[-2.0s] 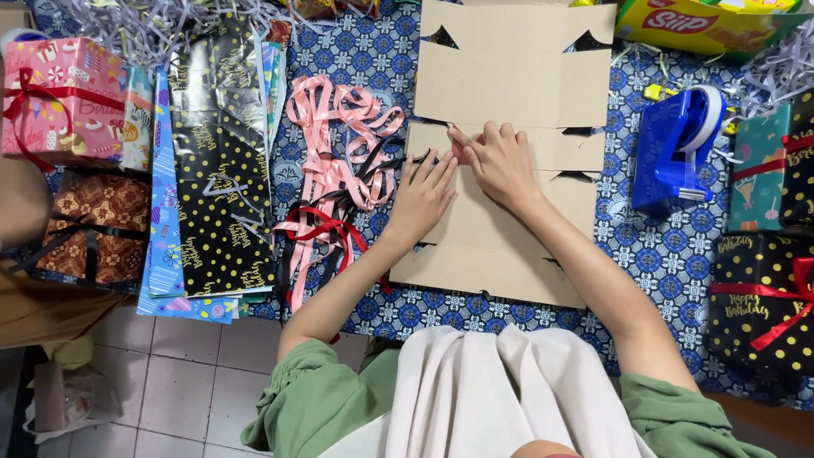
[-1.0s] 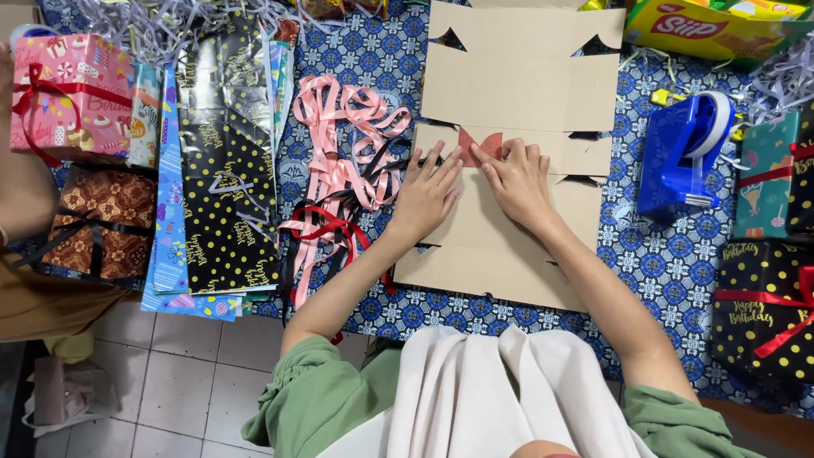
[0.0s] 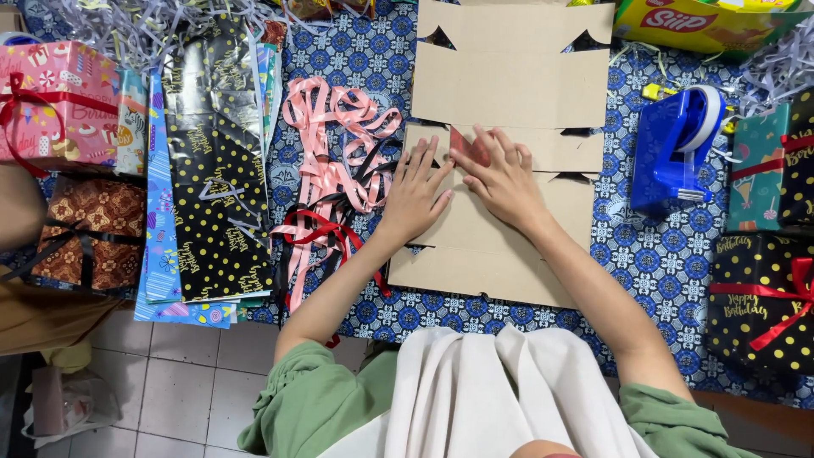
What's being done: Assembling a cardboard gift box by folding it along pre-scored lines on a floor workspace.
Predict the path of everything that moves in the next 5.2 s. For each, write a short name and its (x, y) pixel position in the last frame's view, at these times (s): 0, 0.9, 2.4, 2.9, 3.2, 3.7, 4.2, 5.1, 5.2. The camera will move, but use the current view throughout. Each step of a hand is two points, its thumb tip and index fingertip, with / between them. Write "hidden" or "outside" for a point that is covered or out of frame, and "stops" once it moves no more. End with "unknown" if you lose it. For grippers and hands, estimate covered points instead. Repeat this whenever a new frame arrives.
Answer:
die-cut cardboard box blank with red outer side: (510, 61) (510, 62) (506, 74) (514, 74) (511, 73) (514, 77) stops
left hand: (452, 190)/(453, 161) (452, 191)/(451, 160) (449, 194)/(423, 140) (431, 177)/(437, 148) (431, 179)/(438, 152) (435, 183)/(443, 157) (444, 161)/(462, 146) (528, 134)/(534, 99) (527, 133)/(535, 98)
right hand: (463, 174)/(456, 147) (460, 156)/(452, 143) (456, 191)/(454, 141) (580, 112)/(614, 86) (586, 109)/(606, 96) (546, 127)/(543, 111) (540, 131)/(538, 122) (543, 164)/(538, 142) (548, 175)/(539, 149)

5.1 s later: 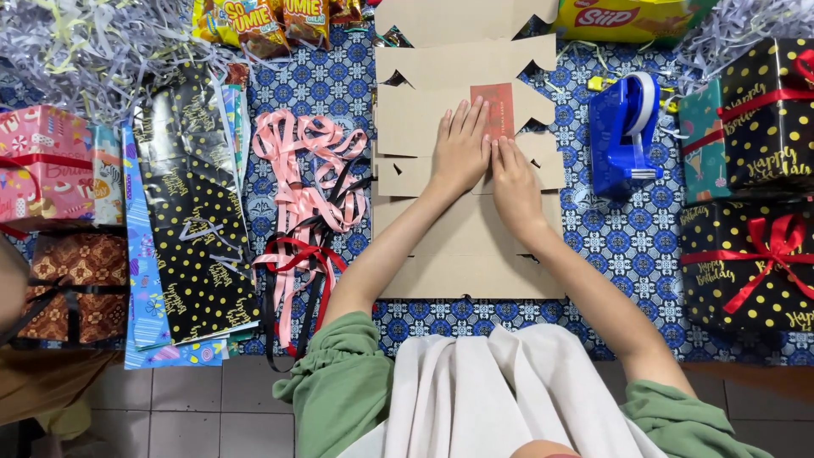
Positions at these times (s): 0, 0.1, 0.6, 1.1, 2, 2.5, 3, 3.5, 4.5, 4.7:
left hand: (487, 138)/(487, 105) (486, 138)/(488, 104) (488, 138)/(488, 105) (487, 136)/(486, 103) (487, 138)/(484, 101) (487, 137)/(482, 97) (488, 140)/(480, 104) (489, 141)/(482, 105) (476, 127)/(467, 104) (484, 134)/(477, 114)
right hand: (503, 165)/(496, 144) (510, 174)/(497, 151) (505, 140)/(494, 113) (504, 108)/(496, 79) (515, 154)/(497, 139) (489, 93)/(479, 85) (492, 164)/(490, 134) (502, 159)/(498, 142) (466, 89)/(469, 70) (437, 110)/(430, 89)

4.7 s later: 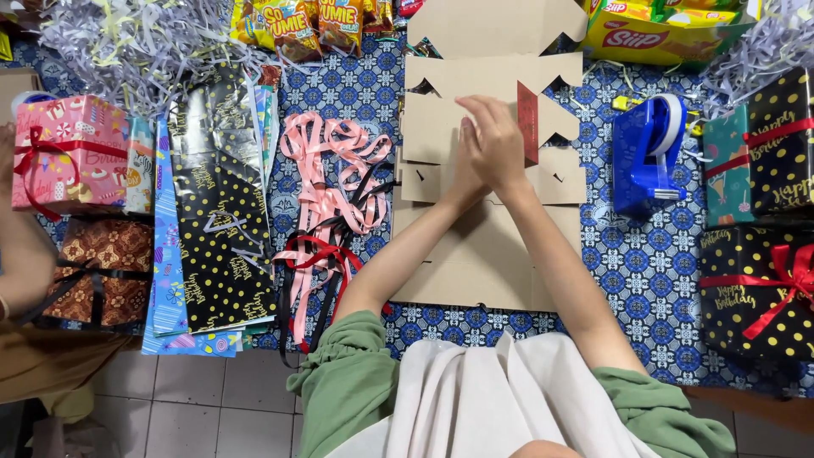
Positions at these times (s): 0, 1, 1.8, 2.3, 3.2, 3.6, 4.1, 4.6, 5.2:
left hand: (508, 145)/(501, 125) (423, 106)/(394, 95) (451, 121)/(460, 99) (472, 183)/(458, 156) (464, 191)/(453, 161) stops
right hand: (466, 118)/(461, 97) (507, 122)/(528, 94) (474, 126)/(490, 96) (469, 134)/(483, 102) (448, 143)/(445, 143) (453, 99)/(445, 108) (447, 118)/(438, 111) (467, 156)/(447, 153) (472, 103)/(445, 104)

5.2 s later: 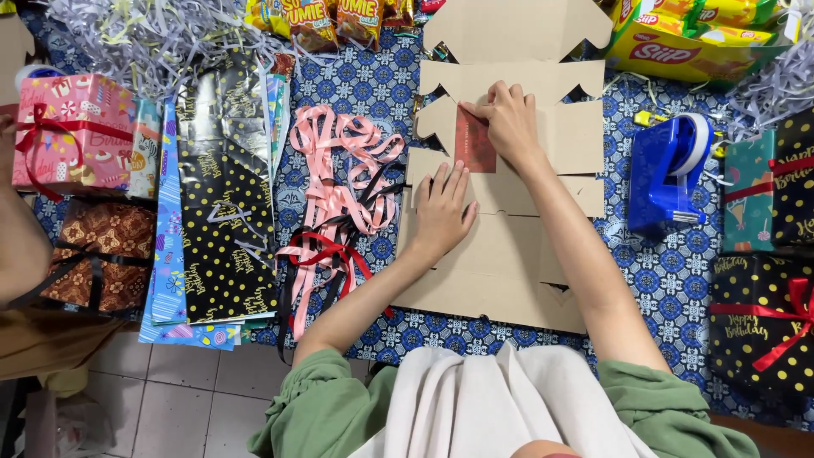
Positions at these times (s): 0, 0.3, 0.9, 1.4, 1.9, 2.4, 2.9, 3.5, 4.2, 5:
die-cut cardboard box blank with red outer side: (510, 104) (509, 106) (505, 108) (508, 111) (511, 111) (516, 110) (515, 109) (520, 114) (517, 147) (507, 156)
left hand: (475, 203)/(467, 170) (475, 202)/(466, 169) (479, 206)/(456, 165) (477, 209)/(460, 165) (480, 208)/(463, 163) (467, 194)/(454, 165) (463, 190)/(454, 155) (456, 195)/(445, 162) (441, 213)/(444, 185) (533, 176)/(534, 134)
right hand: (492, 111)/(464, 109) (481, 133)/(459, 125) (485, 173)/(464, 172) (464, 181)/(454, 161) (483, 149)/(474, 137) (467, 176)/(479, 125) (573, 128)/(575, 106) (585, 115)/(592, 115) (579, 154)/(579, 152) (593, 134)/(603, 125)

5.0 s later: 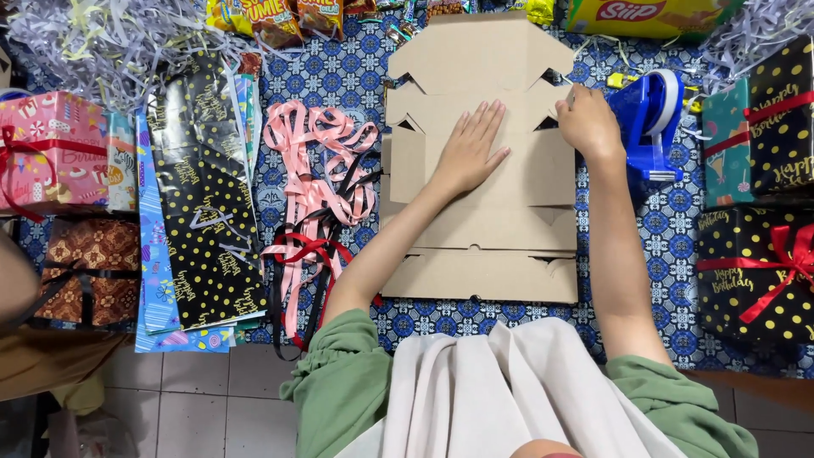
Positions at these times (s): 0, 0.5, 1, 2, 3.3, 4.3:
left hand: (508, 150)/(504, 107) (500, 145)/(491, 97) (504, 141)/(505, 107) (505, 140)/(509, 110) (499, 144)/(495, 101) (488, 128)/(491, 97)
right hand: (563, 100)/(574, 90) (529, 90)/(521, 82) (535, 97)/(522, 82) (537, 142)/(524, 125) (494, 120)/(518, 92) (499, 121)/(498, 99)

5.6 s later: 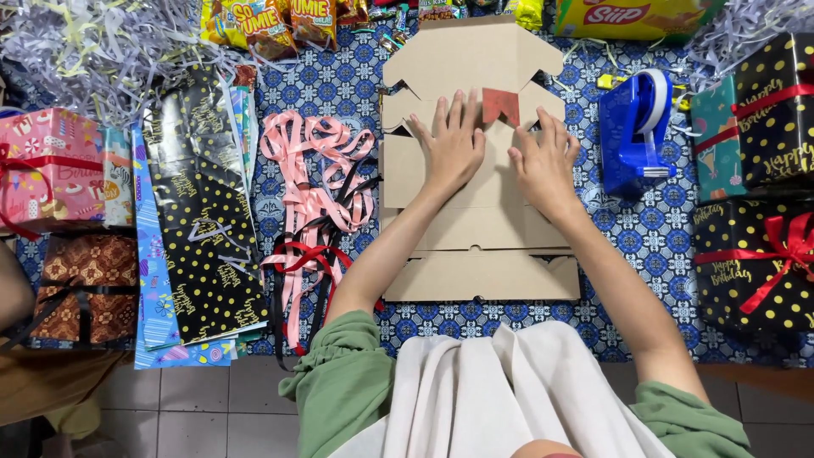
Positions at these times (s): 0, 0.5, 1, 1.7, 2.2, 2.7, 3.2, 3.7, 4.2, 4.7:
left hand: (478, 136)/(476, 96) (482, 137)/(477, 107) (401, 92)/(392, 92) (446, 111)/(431, 92) (438, 129)/(428, 127) (432, 162)/(422, 135) (433, 162)/(423, 135) (432, 163)/(423, 136) (432, 163)/(421, 134) (432, 163)/(417, 133)
right hand: (509, 149)/(515, 131) (468, 113)/(469, 93) (490, 108)/(492, 88) (471, 119)/(465, 97) (464, 133)/(448, 122) (457, 134)/(447, 121) (451, 144)/(424, 130) (427, 136)/(423, 118) (419, 124)/(420, 106) (422, 141)/(427, 138)

